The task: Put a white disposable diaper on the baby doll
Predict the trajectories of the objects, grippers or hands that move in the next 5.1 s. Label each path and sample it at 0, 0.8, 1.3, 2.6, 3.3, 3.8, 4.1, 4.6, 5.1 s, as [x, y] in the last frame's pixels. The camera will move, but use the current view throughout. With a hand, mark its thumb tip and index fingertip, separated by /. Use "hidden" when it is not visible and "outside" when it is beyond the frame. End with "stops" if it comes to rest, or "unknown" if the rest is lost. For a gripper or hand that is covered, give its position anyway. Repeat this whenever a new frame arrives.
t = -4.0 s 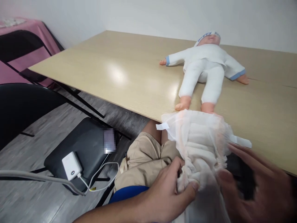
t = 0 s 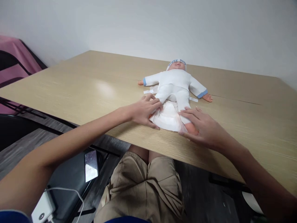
white disposable diaper: [168, 115] [176, 87] [175, 97] [169, 105] [169, 99] [166, 102] [170, 101] [172, 100] [174, 95]
left hand: [159, 129]/[161, 111] [172, 70]/[170, 77] unknown

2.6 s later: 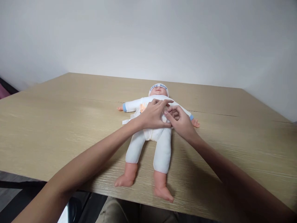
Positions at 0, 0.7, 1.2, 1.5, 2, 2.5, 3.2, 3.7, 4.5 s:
white disposable diaper: [151, 131] [150, 124] [148, 127] [152, 126] [154, 124] [153, 123] [155, 124] stops
left hand: [171, 124]/[175, 103] [133, 118]/[129, 117] [135, 107]/[124, 112] [148, 99]/[145, 109] [146, 105]/[143, 107] [147, 148]/[147, 146] [151, 137]/[147, 136] [149, 136]/[142, 130] [150, 135]/[146, 136]
right hand: [165, 111]/[167, 112] [149, 109]/[145, 109] [142, 112]/[142, 110] [143, 107]/[145, 98] [151, 104]/[147, 98] [159, 148]/[157, 149] [157, 142]/[160, 144] [159, 138]/[162, 136] [158, 141]/[161, 138]

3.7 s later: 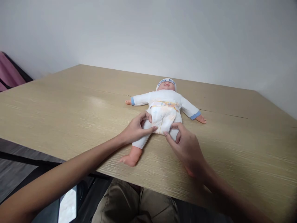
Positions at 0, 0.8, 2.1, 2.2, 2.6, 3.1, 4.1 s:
baby doll in white outfit: [164, 108] [164, 108] [164, 108] [164, 108] [164, 110] [191, 115] outside
left hand: [157, 128]/[151, 122] [158, 127]/[153, 128] [146, 112]/[145, 107] [146, 104]/[145, 97] [147, 102]/[145, 95] [155, 108]/[143, 99] outside
right hand: [166, 132]/[169, 130] [166, 134]/[169, 131] [196, 118]/[195, 118] [190, 110]/[194, 108] [182, 108]/[185, 104] unknown

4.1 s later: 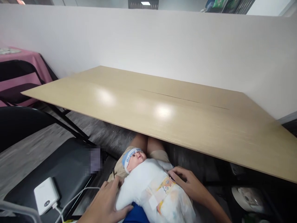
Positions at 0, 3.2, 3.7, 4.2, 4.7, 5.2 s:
white disposable diaper: [168, 201] hidden hidden [160, 147] stops
baby doll in white outfit: [153, 186] [149, 175] [143, 175] [143, 176] [143, 175] [144, 189]
left hand: [127, 206]/[125, 185] [173, 184]/[178, 169] outside/[184, 201] outside/[184, 204] outside/[188, 212] [111, 195]/[105, 188]

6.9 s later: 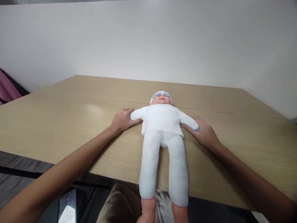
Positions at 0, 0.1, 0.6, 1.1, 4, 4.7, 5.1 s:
white disposable diaper: [162, 208] [162, 208] hidden hidden [154, 188] [158, 168] [154, 149]
baby doll in white outfit: [162, 129] [162, 123] [163, 104] [163, 101] [161, 106] [161, 102] [158, 91]
left hand: [142, 119]/[134, 116] [143, 114]/[136, 111] [146, 100]/[139, 95] [139, 100]/[136, 95] [134, 194]/[137, 186] [168, 137]/[176, 137] [178, 109]/[182, 99]
right hand: [183, 125]/[189, 126] [182, 119]/[187, 120] [177, 103]/[184, 104] [183, 104]/[185, 99] [152, 182]/[151, 158] [150, 177]/[151, 154] [150, 143]/[149, 128]

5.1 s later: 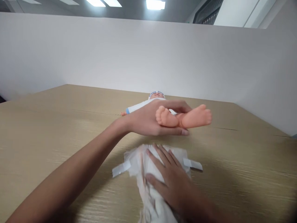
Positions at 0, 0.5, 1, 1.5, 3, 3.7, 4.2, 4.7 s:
white disposable diaper: [153, 183] [155, 176] [156, 169] [159, 160] [161, 120] [159, 135] [157, 134] [157, 145]
baby doll in white outfit: [160, 108] [164, 108] [161, 113] [161, 120] [161, 130] stops
left hand: [190, 136]/[193, 121] [182, 121]/[188, 109] [182, 147]/[186, 129] [147, 156]/[155, 143] [154, 105]/[150, 111] [153, 114]/[149, 124] [155, 107]/[151, 107] [181, 136]/[177, 125]

